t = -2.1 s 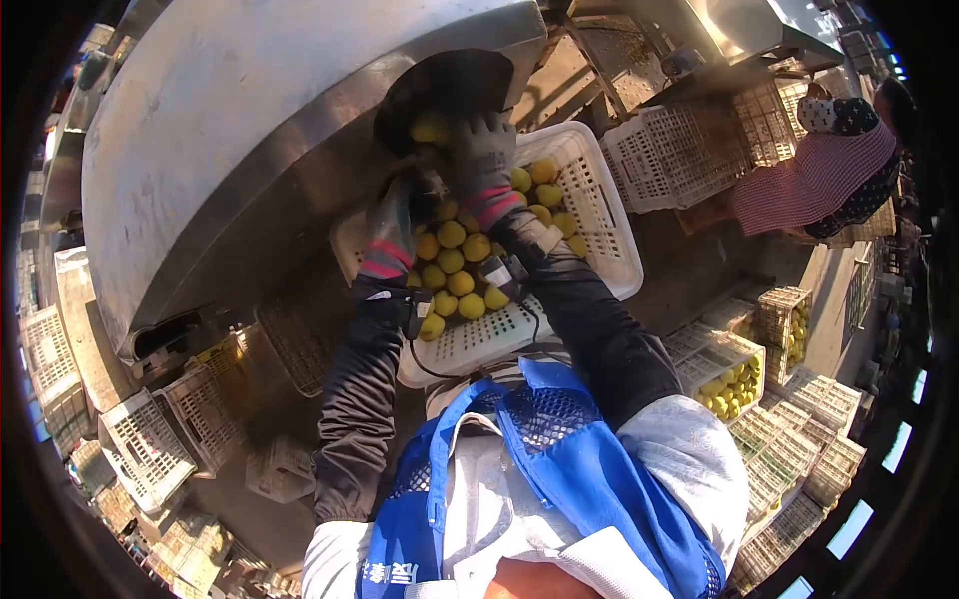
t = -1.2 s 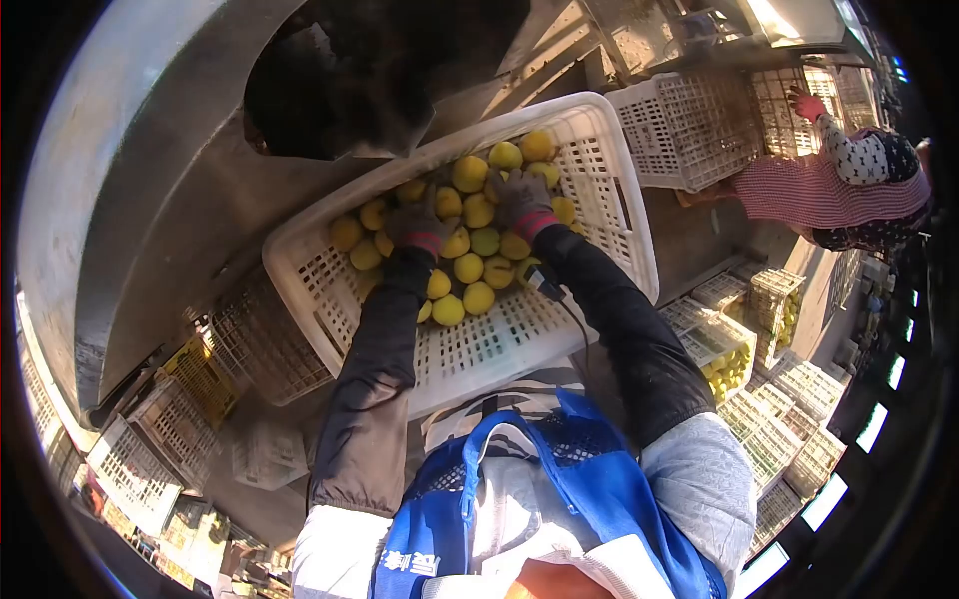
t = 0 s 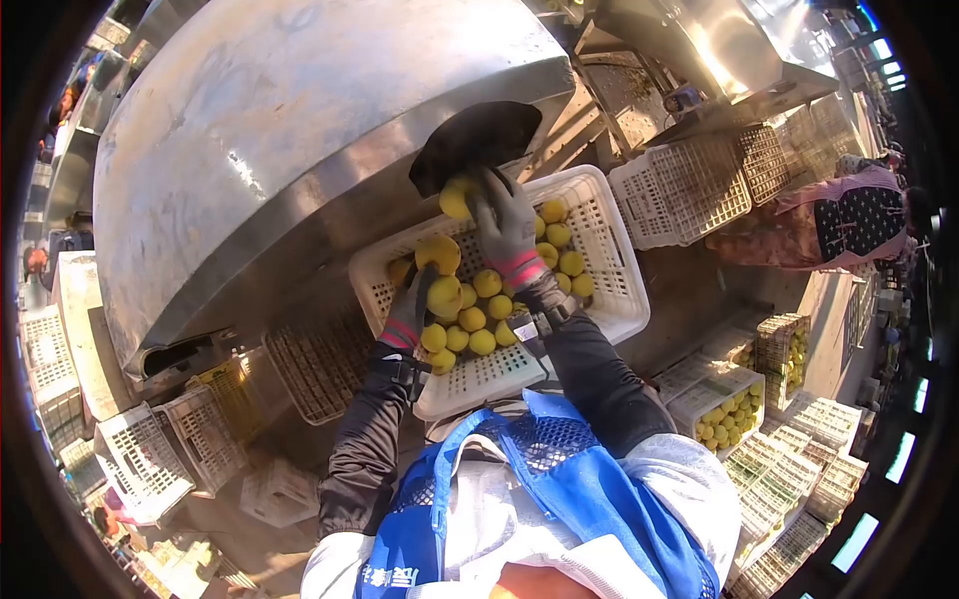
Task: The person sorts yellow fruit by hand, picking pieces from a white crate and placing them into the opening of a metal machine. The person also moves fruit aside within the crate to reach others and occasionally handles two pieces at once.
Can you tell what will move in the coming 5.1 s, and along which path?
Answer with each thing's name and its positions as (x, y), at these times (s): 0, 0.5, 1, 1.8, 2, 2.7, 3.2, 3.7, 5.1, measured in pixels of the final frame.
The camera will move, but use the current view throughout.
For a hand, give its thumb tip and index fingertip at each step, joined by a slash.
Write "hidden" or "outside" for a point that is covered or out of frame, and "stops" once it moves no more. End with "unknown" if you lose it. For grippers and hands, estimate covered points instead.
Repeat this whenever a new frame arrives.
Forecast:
pair of yellow fruits: (460, 198) (461, 177) (447, 130) (463, 177) hidden hidden hidden hidden hidden
golden yellow fruit: (437, 255) (425, 247) (408, 244) (400, 234) (406, 235) (460, 182) hidden hidden hidden
pale yellow fruit: (444, 295) (436, 289) (422, 287) (412, 282) (413, 282) (451, 235) (445, 231) (462, 178) hidden
left hand: (430, 266)/(438, 266) (429, 270)/(431, 260) (426, 293)/(421, 253) (421, 276)/(399, 244) (436, 291)/(397, 235) (449, 229)/(440, 193) (445, 236)/(445, 210) (439, 230)/(450, 227) (474, 273)/(476, 246)
right hand: (474, 201)/(482, 170) (467, 192)/(483, 156) (465, 170)/(477, 141) (444, 194)/(483, 157) (435, 160)/(473, 129) (483, 196)/(485, 159) (452, 157)/(473, 121) (446, 196)/(479, 151) (507, 243)/(525, 196)

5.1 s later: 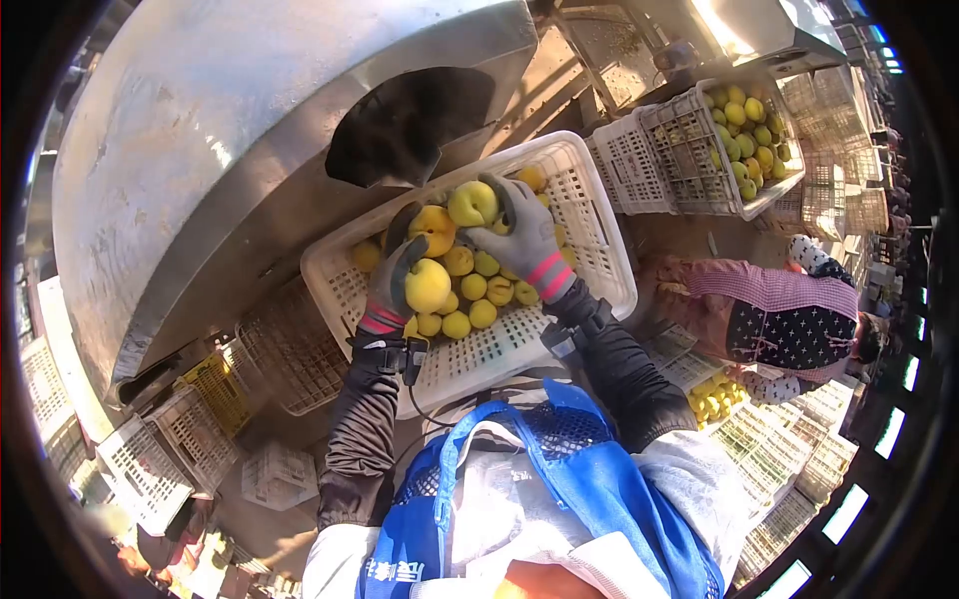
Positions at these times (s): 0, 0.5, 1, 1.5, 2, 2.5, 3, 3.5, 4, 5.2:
yellow-green fruit: (474, 204) (383, 110) hidden hidden hidden hidden hidden hidden hidden hidden
orange-yellow fruit: (432, 231) (388, 230) (386, 132) hidden hidden hidden hidden hidden hidden hidden
yellow fruit: (427, 285) (379, 293) (384, 251) (403, 199) hidden hidden hidden hidden hidden hidden
blemished yellow fruit: hidden hidden hidden hidden hidden hidden (488, 212) (392, 138) hidden hidden
pale yellow fruit: hidden hidden hidden hidden hidden hidden (450, 260) (366, 246) (410, 179) hidden
left hand: (434, 264)/(434, 234) (374, 256)/(382, 236) (386, 233)/(379, 203) (413, 212)/(404, 186) (492, 217)/(472, 199) (541, 202)/(521, 173) (442, 262)/(447, 256) (397, 258)/(348, 217) (395, 210)/(397, 190) (477, 262)/(472, 242)
right hand: (467, 233)/(488, 174) (394, 156)/(421, 97) (388, 158)/(413, 103) (406, 239)/(422, 179) (454, 225)/(469, 184) (566, 248)/(578, 223) (495, 245)/(510, 184) (385, 162)/(419, 109) (408, 210)/(431, 154) (469, 234)/(501, 188)

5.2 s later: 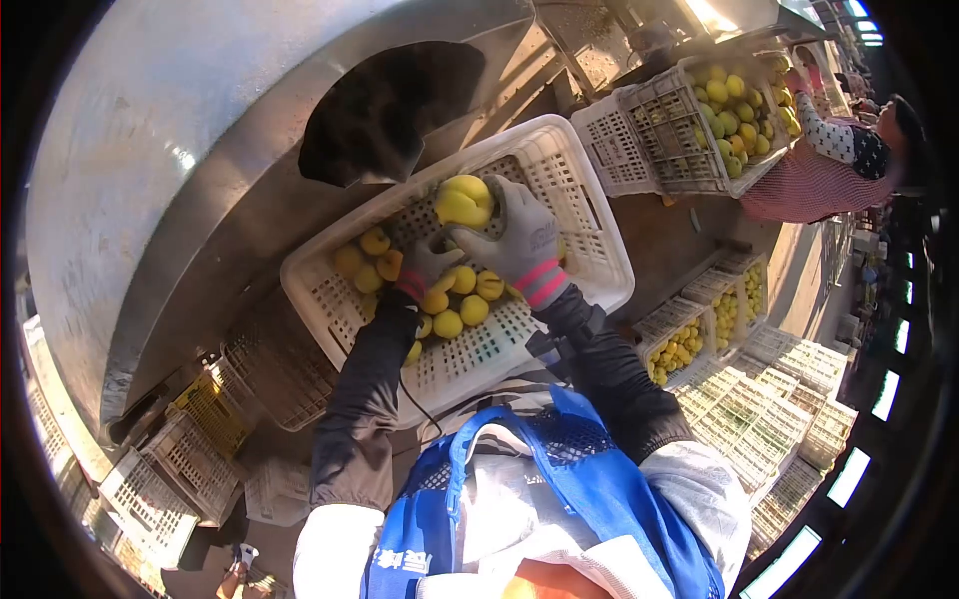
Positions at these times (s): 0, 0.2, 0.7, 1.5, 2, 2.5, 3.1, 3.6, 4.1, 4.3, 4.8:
creased yellow fruit: (465, 201) (419, 188) hidden hidden hidden hidden hidden hidden hidden hidden hidden
small yellow-green fruit: hidden (411, 256) (350, 264) hidden hidden hidden hidden hidden hidden hidden hidden
large yellow fruit: hidden (407, 305) (370, 337) (359, 258) (362, 130) hidden hidden hidden hidden hidden hidden
yellow fruit: hidden hidden hidden hidden hidden hidden hidden (356, 257) (374, 138) hidden hidden
yellow fruit: hidden hidden hidden hidden hidden hidden hidden (390, 304) (383, 247) (373, 227) (364, 116)
left hand: (465, 258)/(457, 237) (413, 274)/(410, 252) (330, 287)/(369, 257) (396, 278)/(351, 236) (373, 228)/(371, 213) (477, 301)/(468, 261) (475, 271)/(464, 255) (328, 270)/(372, 243) (411, 264)/(372, 225) (403, 246)/(366, 212) (397, 218)/(405, 199)
right hand: (459, 230)/(490, 179) (407, 217)/(452, 160) (370, 296)/(382, 194) (371, 158)/(396, 101) (364, 153)/(382, 89) (502, 253)/(495, 220) (464, 243)/(482, 191) (359, 188)/(394, 125) (372, 171)/(400, 115) (373, 178)/(402, 114) (375, 139)/(390, 97)

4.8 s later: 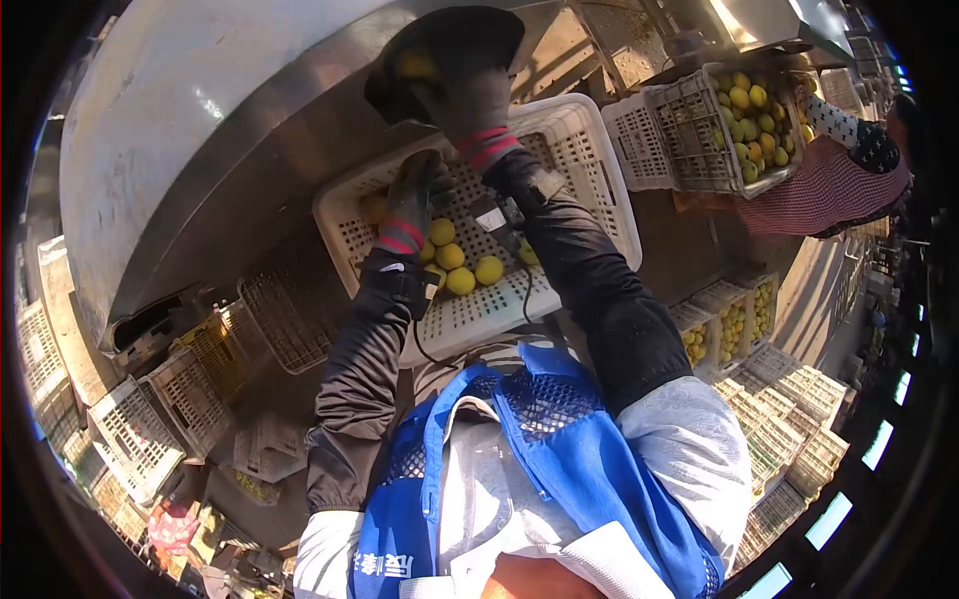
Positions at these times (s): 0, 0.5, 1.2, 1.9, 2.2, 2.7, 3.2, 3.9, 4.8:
yellow fruit: hidden hidden (455, 163) (432, 134) (420, 59) hidden hidden hidden hidden
yellow fruit: hidden hidden hidden hidden hidden hidden (531, 168) (414, 37) hidden
yellow fruit: hidden hidden hidden hidden hidden hidden (514, 235) (418, 174) hidden
left hand: (432, 164)/(440, 150) (556, 243)/(545, 206) (429, 165)/(461, 150) (393, 144)/(429, 131) (469, 199)/(468, 185) (563, 258)/(549, 235) (519, 239)/(511, 227) (391, 170)/(429, 176) (421, 229)/(413, 204)
right hand: (423, 87)/(441, 55) (556, 213)/(544, 191) (496, 177)/(513, 135) (425, 161)/(453, 110) (432, 85)/(447, 53) (557, 232)/(558, 229) (532, 192)/(538, 150) (427, 135)/(455, 73) (482, 147)/(502, 124)

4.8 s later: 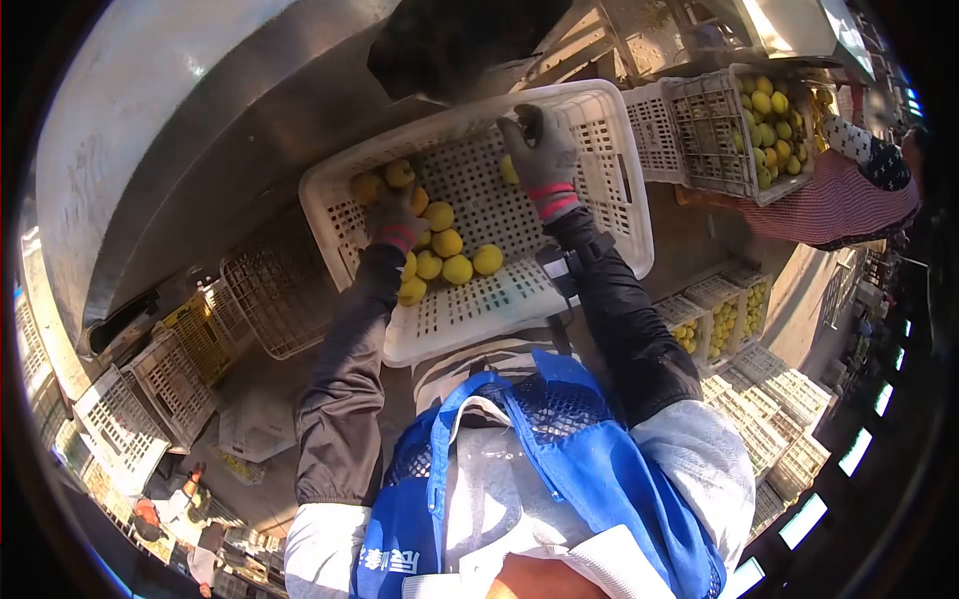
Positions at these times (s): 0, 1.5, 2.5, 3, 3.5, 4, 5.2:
yellow-green fruit: (511, 169) (442, 52) hidden hidden hidden hidden hidden
yellow fruit: hidden (386, 153) (437, 114) hidden hidden hidden hidden
large yellow fruit: hidden (394, 197) (393, 151) (397, 130) (428, 30) hidden hidden
left hand: (418, 213)/(410, 185) (399, 237)/(387, 163) (388, 208)/(393, 158) (404, 165)/(387, 119) (424, 198)/(416, 175) (453, 247)/(435, 226) (400, 127)/(430, 137)
right hand: (495, 130)/(519, 105) (427, 74)/(473, 32) (429, 141)/(461, 83) (430, 115)/(476, 54) (440, 66)/(475, 27) (454, 225)/(439, 203) (436, 151)/(474, 81)

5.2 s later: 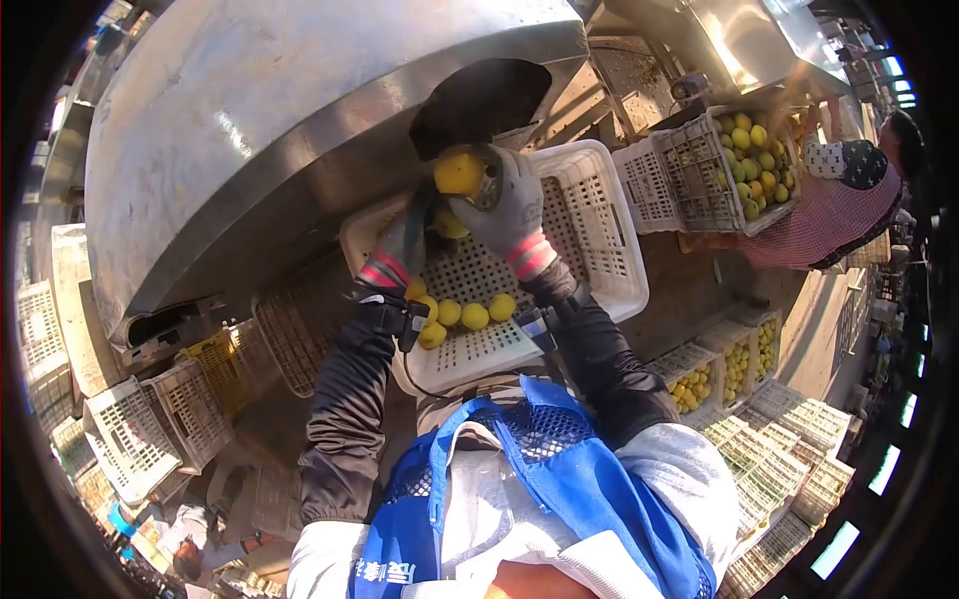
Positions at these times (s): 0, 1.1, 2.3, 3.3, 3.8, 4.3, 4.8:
yellow fruit: (451, 222) (462, 138) hidden hidden hidden hidden hidden
creased yellow fruit: hidden hidden (476, 154) (446, 97) hidden hidden hidden
yellow fruit: hidden hidden (476, 300) (434, 198) (452, 139) (465, 142) hidden
left hand: (427, 183)/(450, 192) (444, 227)/(441, 225) (485, 297)/(460, 294) (407, 203)/(424, 188) (405, 222)/(400, 206) (420, 245)/(397, 231) (426, 238)/(410, 223)
right hand: (455, 201)/(482, 146) (449, 148)/(483, 118) (463, 172)/(497, 135) (448, 149)/(481, 108) (450, 159)/(467, 124) (465, 159)/(484, 124) (495, 193)/(500, 161)

